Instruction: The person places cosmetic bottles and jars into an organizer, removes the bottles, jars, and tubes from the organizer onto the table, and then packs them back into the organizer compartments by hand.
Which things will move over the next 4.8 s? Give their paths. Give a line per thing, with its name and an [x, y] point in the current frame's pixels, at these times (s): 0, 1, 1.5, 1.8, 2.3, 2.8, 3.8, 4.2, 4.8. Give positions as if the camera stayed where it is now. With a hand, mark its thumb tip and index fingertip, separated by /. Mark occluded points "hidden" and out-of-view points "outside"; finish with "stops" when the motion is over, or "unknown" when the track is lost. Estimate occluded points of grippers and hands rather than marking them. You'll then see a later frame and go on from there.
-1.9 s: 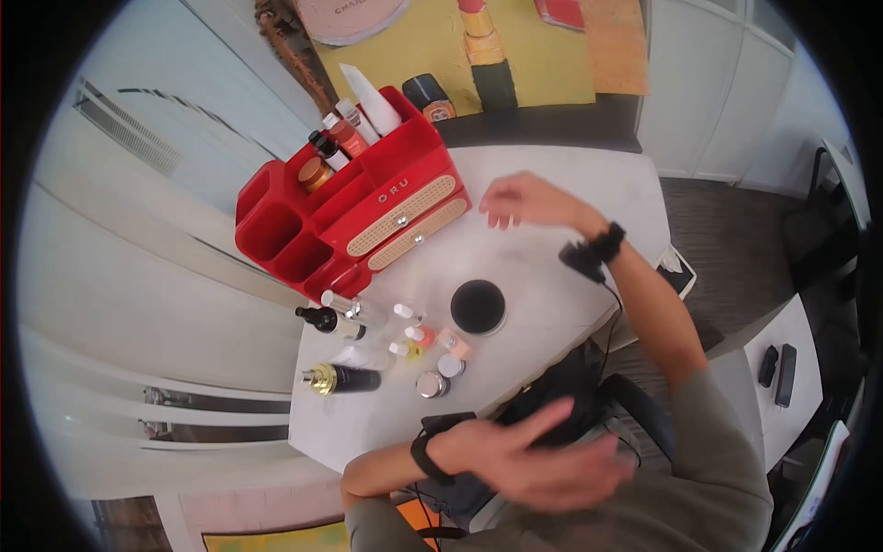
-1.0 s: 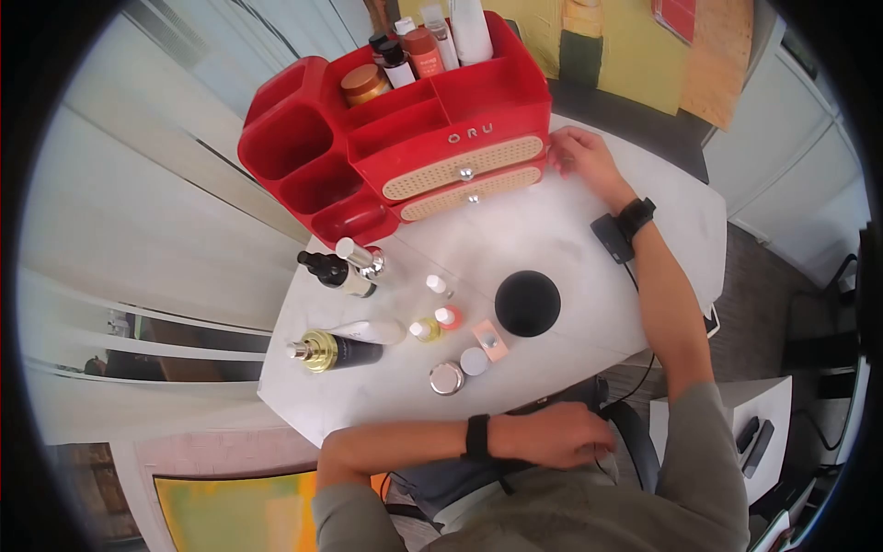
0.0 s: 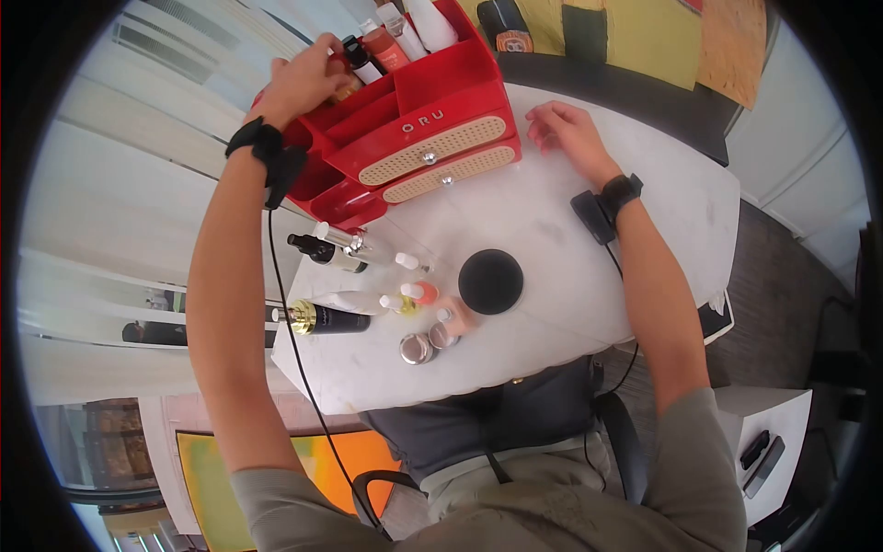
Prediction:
amber jar with gold lid: [344, 88] [457, 235] [446, 234] stops
brown bottle with black cap and white label: [362, 62] [362, 62] [362, 63] [354, 58] [280, 20] [346, 65] [357, 64] [372, 115] [494, 232]
left hand: [342, 79]/[339, 52] [437, 242]/[454, 222] [370, 67]/[357, 46] [348, 54]/[338, 36] [250, 0]/outside [340, 50]/[342, 42] [364, 53]/[338, 40] [392, 80]/[371, 77] [502, 224]/[487, 202]

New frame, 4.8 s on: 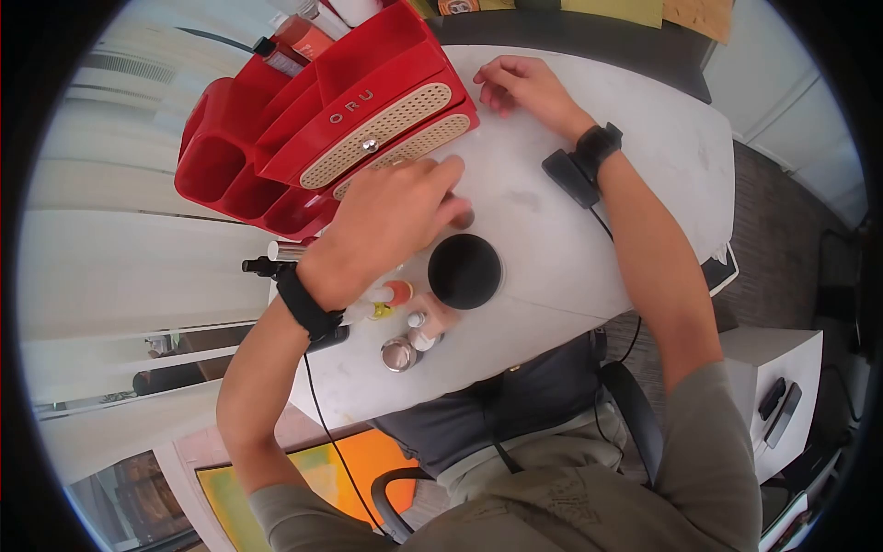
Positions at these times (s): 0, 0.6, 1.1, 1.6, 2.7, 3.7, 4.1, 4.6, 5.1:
yellow bottle with black cap: [279, 57] [275, 55] [267, 67] [370, 102] [438, 178] stops
coral bottle with white cap: [304, 36] [304, 36] [304, 36] hidden [311, 40] [297, 47] [413, 88] [392, 88] [352, 50]
white bottle with clear cap: [328, 19] [328, 19] [328, 19] [328, 19] [328, 19] [328, 19] [388, 28] [372, 37] [362, 26]
left hand: [464, 205]/[442, 183] [272, 51]/[266, 37] [273, 62]/[261, 54] [360, 99]/[369, 75] [303, 1]/outside [278, 27]/[258, 24] [408, 33]/[385, 15] [370, 27]/[350, 23] outside/[332, 6]

